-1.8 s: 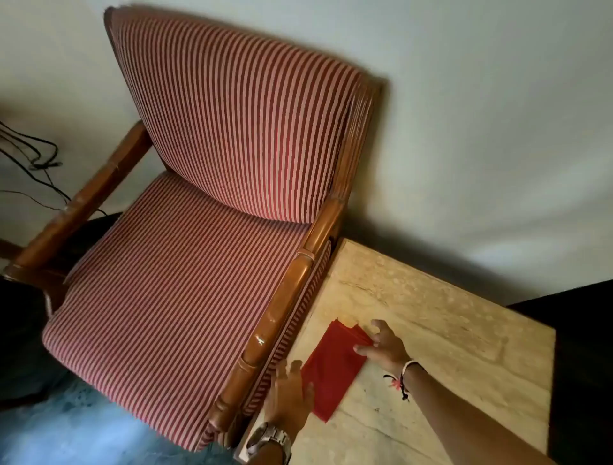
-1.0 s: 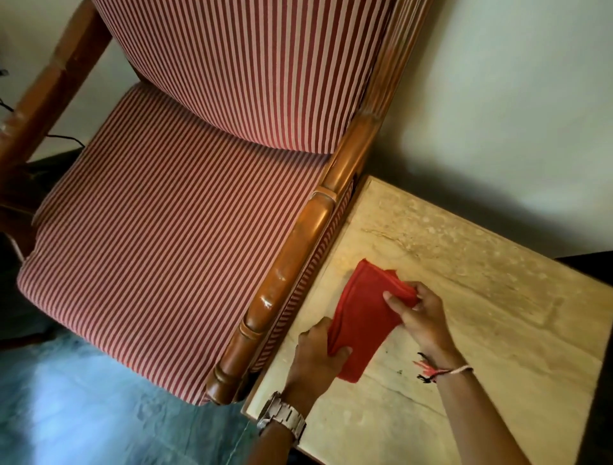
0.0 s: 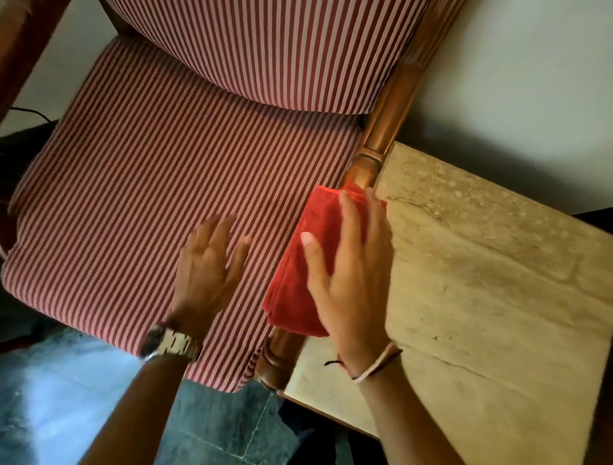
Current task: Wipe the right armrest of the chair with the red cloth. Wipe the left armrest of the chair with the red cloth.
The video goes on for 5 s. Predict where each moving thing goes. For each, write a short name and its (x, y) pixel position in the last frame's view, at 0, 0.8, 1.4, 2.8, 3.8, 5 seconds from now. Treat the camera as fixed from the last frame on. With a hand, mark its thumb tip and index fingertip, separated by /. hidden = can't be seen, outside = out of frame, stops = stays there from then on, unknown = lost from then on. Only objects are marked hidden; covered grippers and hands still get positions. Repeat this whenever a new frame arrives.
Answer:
folded red cloth: (318, 261) (334, 219) (326, 247) (302, 285) (315, 248) (258, 170)
left hand: (249, 241)/(234, 215) (273, 251)/(271, 219) (271, 252)/(270, 218) (271, 252)/(271, 217) (269, 253)/(268, 218) (246, 192)/(241, 189)
right hand: (311, 231)/(349, 194) (315, 206)/(353, 166) (300, 241)/(337, 202) (277, 277)/(321, 233) (293, 245)/(333, 202) (296, 120)/(320, 119)

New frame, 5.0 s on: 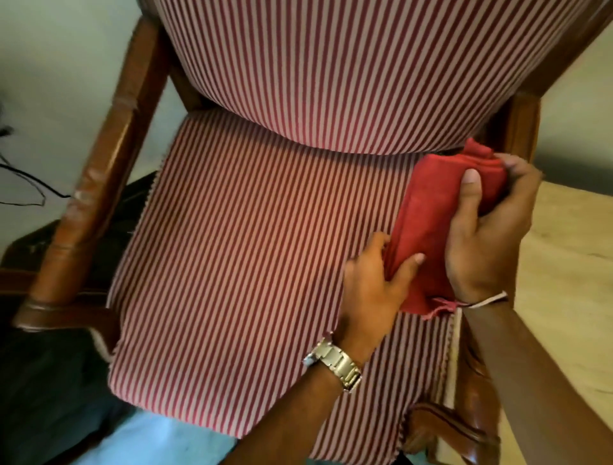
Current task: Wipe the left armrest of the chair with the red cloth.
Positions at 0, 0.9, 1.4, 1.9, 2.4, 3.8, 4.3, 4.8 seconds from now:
folded red cloth: (439, 230) (77, 202) (82, 198) (91, 193) (114, 144) (106, 159) (97, 174) (107, 153)
left hand: (420, 253)/(400, 249) (44, 214)/(34, 201) (113, 199)/(98, 158) (121, 188)/(110, 146) (133, 139)/(120, 96) (126, 162)/(114, 117) (122, 177)/(112, 133) (129, 154)/(117, 111)
right hand: (479, 174)/(493, 168) (100, 154)/(124, 129) (192, 242)/(212, 213) stops

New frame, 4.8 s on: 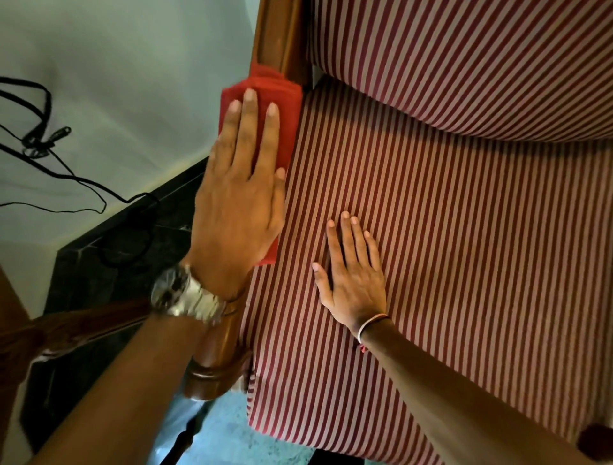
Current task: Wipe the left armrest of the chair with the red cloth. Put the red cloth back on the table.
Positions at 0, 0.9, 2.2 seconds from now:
folded red cloth: (252, 171) (280, 234) outside
left hand: (280, 171)/(264, 111) (257, 272)/(234, 298) outside
right hand: (319, 261)/(336, 224) (290, 207)/(305, 181) outside

